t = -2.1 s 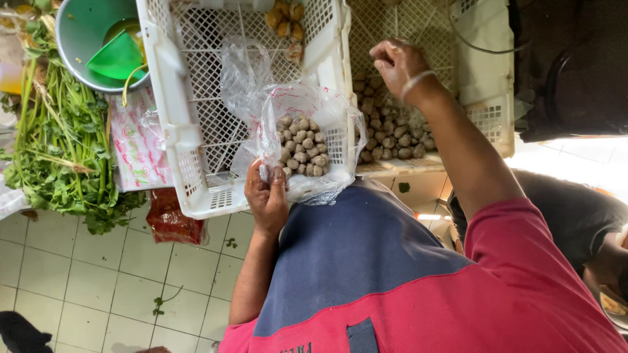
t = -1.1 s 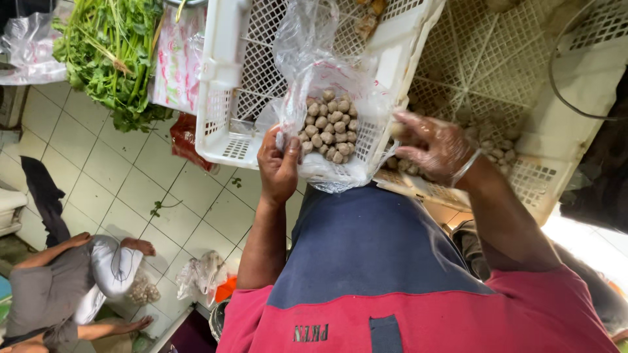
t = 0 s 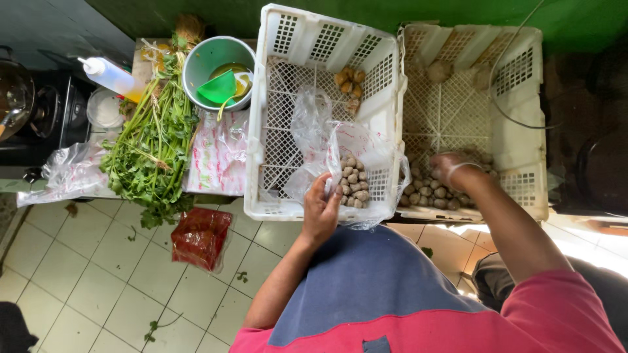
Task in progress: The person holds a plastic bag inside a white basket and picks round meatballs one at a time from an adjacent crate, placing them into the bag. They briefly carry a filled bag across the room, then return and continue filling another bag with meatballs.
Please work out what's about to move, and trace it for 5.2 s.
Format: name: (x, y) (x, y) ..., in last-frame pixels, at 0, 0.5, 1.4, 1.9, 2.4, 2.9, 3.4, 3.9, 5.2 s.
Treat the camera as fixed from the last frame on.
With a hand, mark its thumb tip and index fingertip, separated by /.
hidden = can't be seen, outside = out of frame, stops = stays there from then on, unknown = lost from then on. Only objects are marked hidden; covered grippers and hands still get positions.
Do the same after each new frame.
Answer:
left hand: (338, 187)/(335, 175) (336, 194)/(333, 181) (319, 197)/(316, 190) (319, 195)/(315, 188) (329, 193)/(324, 182) (331, 193)/(325, 178) (327, 194)/(323, 181) stops
right hand: (431, 173)/(426, 163) (423, 173)/(426, 161) (408, 188)/(402, 174) (404, 201)/(396, 193) (433, 147)/(432, 144) (412, 180)/(406, 175) (408, 156)/(401, 149) (429, 181)/(422, 178) (409, 177)/(404, 162)

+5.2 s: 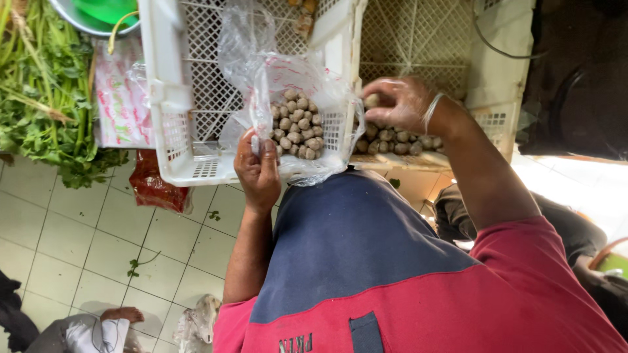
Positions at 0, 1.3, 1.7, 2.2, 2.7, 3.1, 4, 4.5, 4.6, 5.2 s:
left hand: (269, 142)/(264, 127) (269, 142)/(264, 127) (268, 144)/(262, 130) (264, 143)/(257, 128) (266, 142)/(258, 128) (272, 140)/(266, 126) (278, 139)/(268, 124) (258, 136)/(250, 128) (256, 139)/(249, 131) (259, 141)/(254, 132)
right hand: (368, 117)/(363, 97) (343, 103)/(342, 84) (376, 79)/(376, 67) (391, 129)/(368, 119) (383, 123)/(375, 111) (386, 101)/(378, 84) (380, 107)/(375, 86) (380, 123)/(378, 121) (376, 120)/(373, 114) (379, 81)/(377, 72)

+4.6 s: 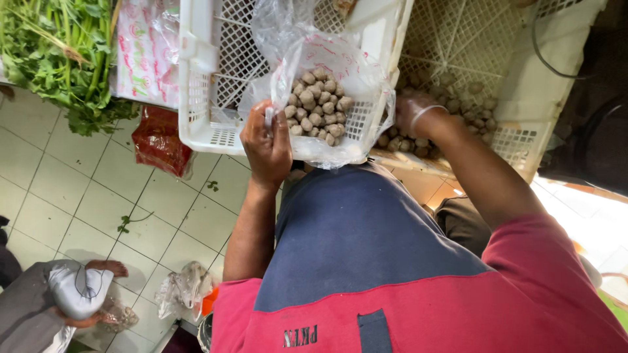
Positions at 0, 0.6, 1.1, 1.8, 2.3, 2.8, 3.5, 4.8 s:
clear plastic bag of meatballs: (323, 101) (325, 103) (324, 102) (310, 86) (316, 44) (307, 78) (325, 97) (319, 97)
left hand: (280, 113)/(275, 104) (283, 117)/(280, 106) (286, 115)/(283, 104) (239, 49)/(242, 57) (224, 40)/(223, 46) (245, 73)/(244, 77) (269, 111)/(270, 102) (276, 109)/(282, 96)
right hand: (399, 116)/(396, 109) (416, 75)/(415, 65) (423, 86)/(420, 75) (369, 42)/(362, 36) outside (364, 14)/(355, 9) (412, 128)/(404, 126) (401, 151)/(394, 138)

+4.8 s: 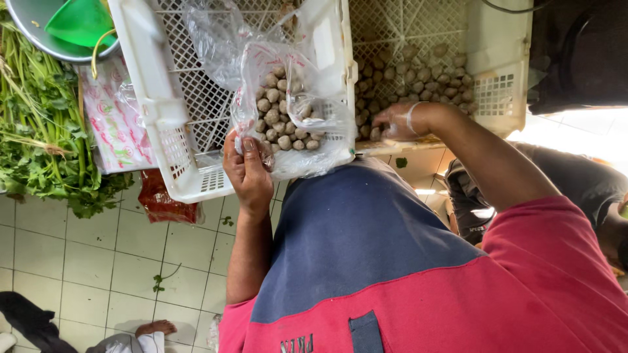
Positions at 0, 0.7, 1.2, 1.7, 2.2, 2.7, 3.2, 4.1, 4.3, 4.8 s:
clear plastic bag of meatballs: (286, 112) (285, 107) (288, 107) (283, 106) (292, 100) (291, 103) (291, 102) (286, 106) (287, 106) (281, 106)
left hand: (249, 138)/(250, 123) (248, 136)/(246, 120) (254, 137)/(260, 138) (245, 141)/(256, 142) (261, 135)/(273, 138) (260, 136)/(272, 139) (261, 137)/(272, 140) (248, 143)/(259, 143) (248, 141)/(258, 143) (252, 137)/(264, 139)
right hand: (385, 134)/(375, 123) (316, 102)/(302, 67) (355, 56)/(349, 46) (375, 80)/(378, 80) (391, 72)/(393, 66) (372, 72)/(371, 63) (391, 88)/(386, 75) (373, 93)/(367, 85) (386, 95)/(380, 88) (368, 60)/(365, 55)

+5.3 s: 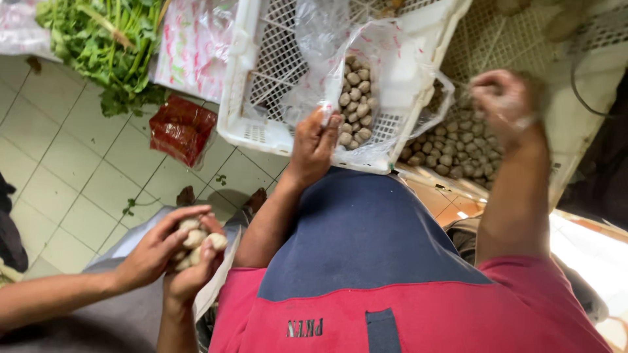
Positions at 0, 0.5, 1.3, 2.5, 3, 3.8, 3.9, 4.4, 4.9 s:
clear plastic bag of meatballs: (367, 98) (371, 81) (366, 95) (372, 84) (366, 94) (363, 100) (362, 98) (360, 98) (349, 109)
left hand: (335, 119)/(338, 126) (359, 123)/(352, 118) (331, 116)/(339, 126) (346, 111)/(351, 119) (338, 113)/(345, 121) (323, 120)/(330, 126) (324, 121)/(331, 128) (320, 123)/(328, 128) (320, 143)/(316, 138)
right hand: (475, 89)/(473, 84) (423, 97)/(424, 88) (448, 119)/(450, 112) (430, 110)/(429, 101) (456, 73)/(461, 68) (451, 126)/(439, 116) (468, 96)/(468, 91) (452, 98)/(456, 75) (352, 151)/(359, 144)

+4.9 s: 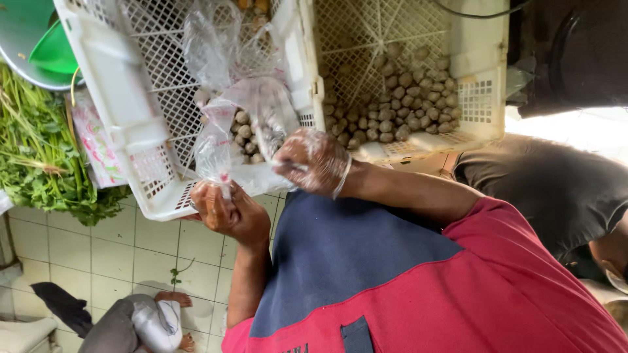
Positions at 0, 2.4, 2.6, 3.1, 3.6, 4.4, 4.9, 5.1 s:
clear plastic bag of meatballs: (249, 134) hidden (88, 317) (227, 308) (230, 309) (244, 255) (239, 272) (243, 278)
handful of larger meatballs: (203, 99) (203, 99) (203, 99) (211, 107) (222, 103) hidden hidden hidden
right hand: (278, 167)/(281, 158) (390, 109)/(389, 96) (339, 104)/(337, 96) (218, 121)/(196, 87) (220, 120)/(214, 121) (239, 77)/(237, 82) (180, 28)/(177, 26) unknown

